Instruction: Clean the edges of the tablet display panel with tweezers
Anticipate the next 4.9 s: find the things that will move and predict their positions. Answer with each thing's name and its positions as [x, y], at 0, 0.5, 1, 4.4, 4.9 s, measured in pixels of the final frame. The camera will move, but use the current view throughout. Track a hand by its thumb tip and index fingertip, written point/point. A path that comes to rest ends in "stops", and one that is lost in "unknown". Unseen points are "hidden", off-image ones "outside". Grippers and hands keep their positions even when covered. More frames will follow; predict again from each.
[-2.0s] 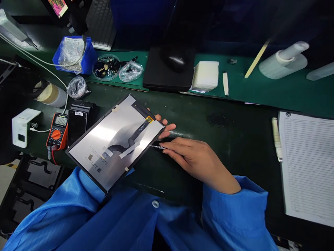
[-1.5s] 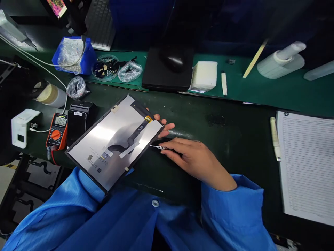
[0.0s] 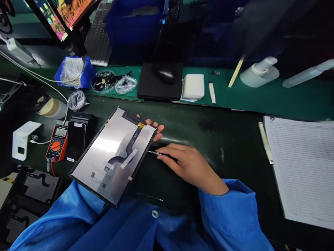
left hand: [140, 124]/[146, 120] [137, 113]/[145, 120] [133, 113]/[142, 119] unknown

